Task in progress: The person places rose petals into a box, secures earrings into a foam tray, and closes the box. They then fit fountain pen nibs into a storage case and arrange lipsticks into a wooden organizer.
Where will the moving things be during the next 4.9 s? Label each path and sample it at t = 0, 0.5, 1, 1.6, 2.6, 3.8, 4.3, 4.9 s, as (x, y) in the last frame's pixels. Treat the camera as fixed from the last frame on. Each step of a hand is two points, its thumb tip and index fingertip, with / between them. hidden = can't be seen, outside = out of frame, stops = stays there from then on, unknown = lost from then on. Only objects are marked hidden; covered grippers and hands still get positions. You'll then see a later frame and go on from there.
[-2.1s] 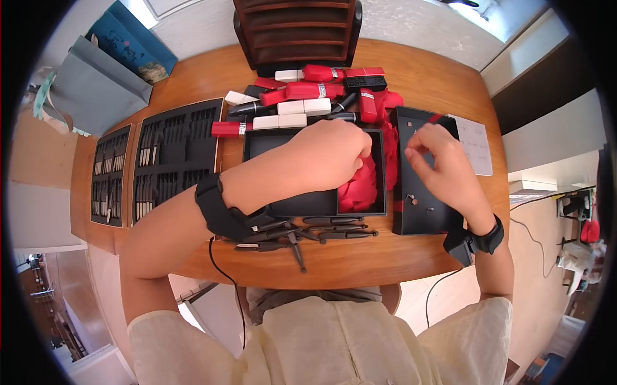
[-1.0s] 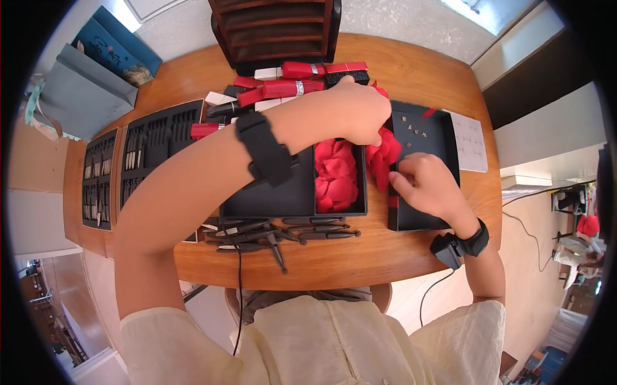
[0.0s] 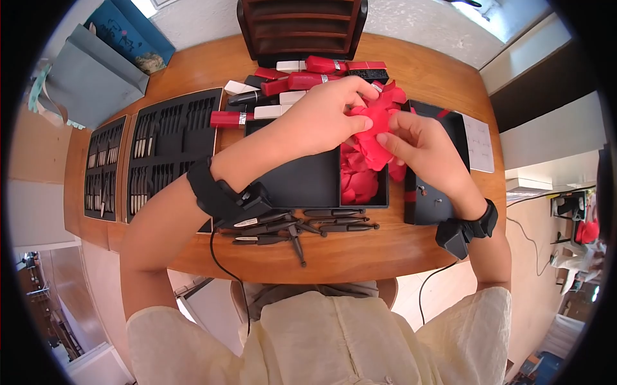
bunch of red petals: (372, 130) (369, 155) hidden hidden hidden hidden hidden hidden
bunch of red petals: hidden (391, 109) (398, 117) (411, 115) (362, 152) hidden hidden hidden
bunch of red petals: hidden hidden hidden hidden (370, 103) (392, 110) (396, 116) (399, 102)
bunch of red petals: hidden hidden hidden hidden (391, 93) (399, 88) (407, 84) (426, 82)
left hand: (369, 120)/(372, 102) (353, 159)/(357, 147) (380, 126)/(377, 112) (353, 149)/(360, 136) (326, 135)/(325, 129) (387, 105)/(385, 99) (377, 106)/(388, 93) (387, 103)/(381, 92)
right hand: (382, 140)/(388, 145) (411, 132)/(397, 107) (397, 134)/(392, 111) (418, 105)/(421, 97) (375, 162)/(364, 143) (391, 99)/(391, 84) (403, 97)/(407, 83) (419, 82)/(417, 74)

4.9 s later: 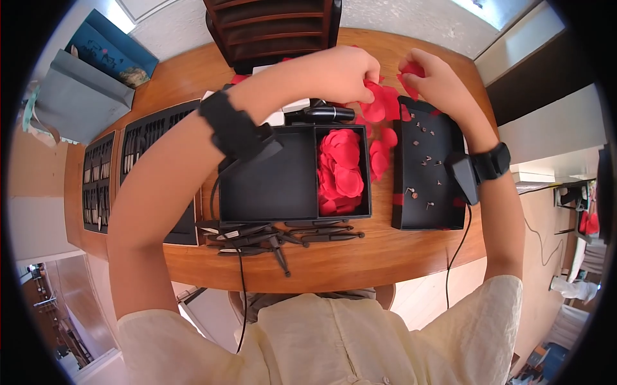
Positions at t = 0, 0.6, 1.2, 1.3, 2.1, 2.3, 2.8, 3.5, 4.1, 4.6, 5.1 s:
bunch of red petals: (380, 102) (350, 161) (340, 149) (339, 151) hidden hidden hidden hidden hidden hidden hidden
bunch of red petals: (412, 77) (382, 158) (343, 183) (341, 187) hidden hidden hidden hidden hidden hidden hidden
bunch of red petals: hidden hidden hidden hidden (378, 159) (378, 159) (379, 156) (389, 142) (374, 164) (348, 180) (348, 184)
left hand: (367, 103)/(361, 92) (330, 183)/(328, 172) (324, 169)/(326, 159) (324, 166)/(323, 158) (342, 201)/(343, 183) (341, 201)/(342, 182) (344, 168)/(343, 163) (336, 193)/(336, 183) (331, 144)/(333, 136) (325, 139)/(331, 131) (328, 180)/(335, 150)
right hand: (404, 77)/(402, 68) (384, 156)/(378, 150) (352, 186)/(344, 175) (360, 184)/(352, 174) (397, 152)/(393, 145) (402, 140)/(397, 129) (386, 158)/(387, 138) (398, 137)/(400, 130) (385, 160)/(385, 148) (365, 188)/(360, 172) (368, 217)/(375, 207)

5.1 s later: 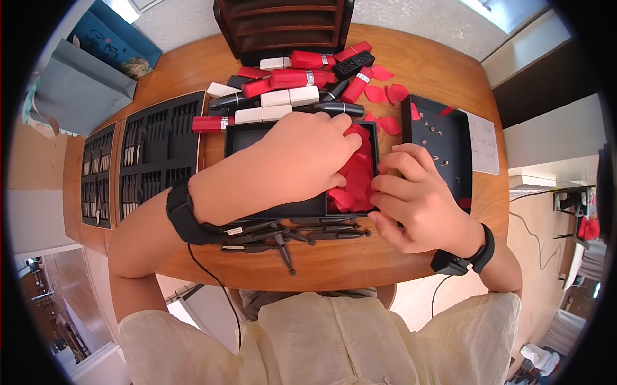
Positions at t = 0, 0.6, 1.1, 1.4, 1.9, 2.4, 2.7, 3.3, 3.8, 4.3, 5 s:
red rose petal: (415, 112) (414, 112) (418, 114) (410, 138) (360, 170) hidden hidden hidden hidden hidden hidden
red rose petal: (390, 125) (390, 125) (390, 125) (390, 125) (390, 125) (390, 125) (390, 125) (387, 123) (387, 125) (398, 125) (369, 161)
left hand: (337, 177)/(344, 146) (350, 114)/(345, 103) (373, 113)/(365, 103) (367, 118)/(364, 111) (349, 87)/(341, 81) (342, 142)/(339, 137) (351, 179)/(350, 171) (356, 193)/(348, 175) (349, 187)/(346, 175) (365, 138)/(356, 126) (337, 191)/(334, 170)
right hand: (377, 215)/(385, 205) (421, 114)/(430, 114) (421, 118)/(425, 114) (412, 145)/(415, 130) (371, 174)/(359, 155) (379, 193)/(377, 188) (416, 148)/(415, 144) (393, 125)/(395, 114) (397, 122)/(391, 112) (405, 132)/(395, 121) (374, 161)/(381, 155)

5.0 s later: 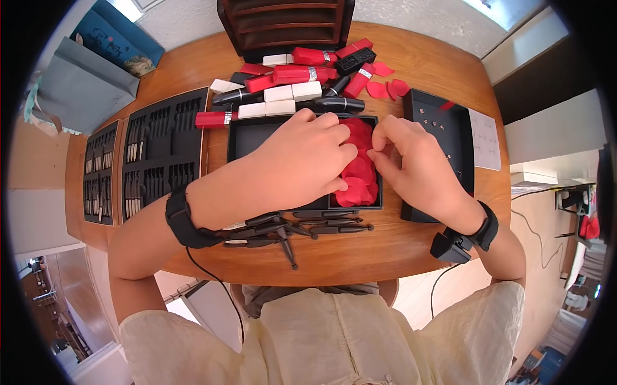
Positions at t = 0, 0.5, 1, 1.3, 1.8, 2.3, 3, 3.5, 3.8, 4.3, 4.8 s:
red rose petal: (371, 154) (350, 183) hidden hidden hidden hidden hidden hidden hidden hidden hidden
red rose petal: (376, 90) (376, 90) (376, 90) (381, 93) (385, 90) (357, 157) hidden hidden hidden hidden hidden
red rose petal: (398, 89) (398, 89) (398, 89) (398, 89) (399, 88) (395, 87) (386, 127) hidden hidden hidden hidden
red rose petal: (383, 69) (383, 69) (383, 69) (383, 69) (383, 69) (383, 69) (386, 70) (394, 74) (387, 96) (368, 140) hidden
left hand: (339, 184)/(337, 163) (329, 194)/(326, 186) (355, 101)/(351, 97) (373, 82)/(373, 80) (369, 82)/(373, 79) (340, 172)/(343, 159) (374, 64)/(377, 64) (379, 68)/(381, 67) (380, 86)/(382, 84) (349, 138)/(342, 129) (377, 167)/(379, 163)
right hand: (376, 154)/(383, 147) (365, 185)/(357, 181) (413, 151)/(413, 123) (416, 162)/(414, 128) (411, 79)/(415, 74) (403, 86)/(409, 80) (397, 125)/(398, 116) (396, 150)/(390, 138) (438, 104)/(441, 106) (394, 85)/(400, 82) (391, 85)/(394, 82)

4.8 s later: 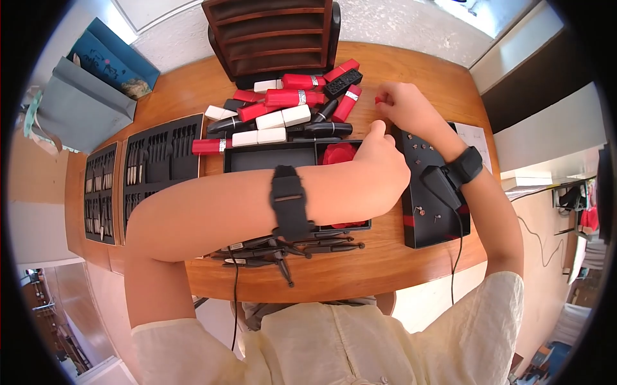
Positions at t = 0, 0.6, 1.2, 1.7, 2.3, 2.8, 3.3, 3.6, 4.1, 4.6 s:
glossy black lipstick with silver band: (328, 129) (328, 129) (328, 129) (337, 129) (353, 124) (362, 133) stops
red lipstick with silver band: (346, 104) (346, 104) (346, 104) (346, 104) (359, 102) (366, 98) stops
left hand: (365, 189)/(367, 184) (366, 190)/(369, 189) (332, 182)/(330, 175) (315, 130)/(323, 129) (339, 143)/(338, 144) (225, 126)/(233, 121) (181, 150)/(186, 145) (183, 178)/(188, 171) (191, 201)/(196, 193) (215, 188)/(220, 184)
right hand: (378, 106)/(381, 102) (406, 121)/(409, 117) (358, 202)/(362, 197) (371, 145)/(359, 128) (400, 152)/(396, 148) (406, 181)/(419, 192) (408, 170)/(420, 181) (370, 147)/(360, 130) (387, 146)/(384, 135) (477, 146)/(488, 146)

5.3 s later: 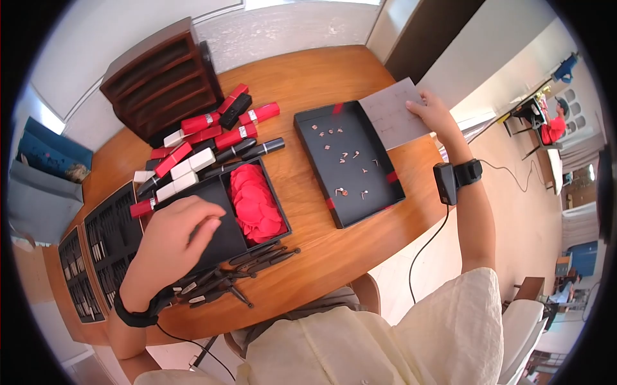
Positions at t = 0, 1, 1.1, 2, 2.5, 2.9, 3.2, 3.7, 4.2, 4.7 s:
gray foam earring tray: (395, 115) (183, 223) (183, 229) (186, 227) (187, 228) (190, 229) (192, 228) (197, 227) (208, 235) (208, 235)
left hand: (214, 221)/(217, 214) (149, 202)/(159, 190) (156, 206)/(164, 198) (164, 220)/(161, 193) (170, 237)/(159, 200) (171, 243)/(161, 210) (180, 269)/(166, 225) (183, 267)/(172, 225) (196, 208)/(193, 181) (332, 155)/(331, 149)
right hand: (406, 103)/(412, 98) (228, 191)/(230, 178) (226, 199)/(222, 184) (233, 243)/(204, 216) (230, 241)/(192, 206) (232, 243)/(203, 212) (237, 240)/(208, 211) (232, 234)/(207, 212) (348, 92)/(348, 89) (362, 104)/(353, 97)

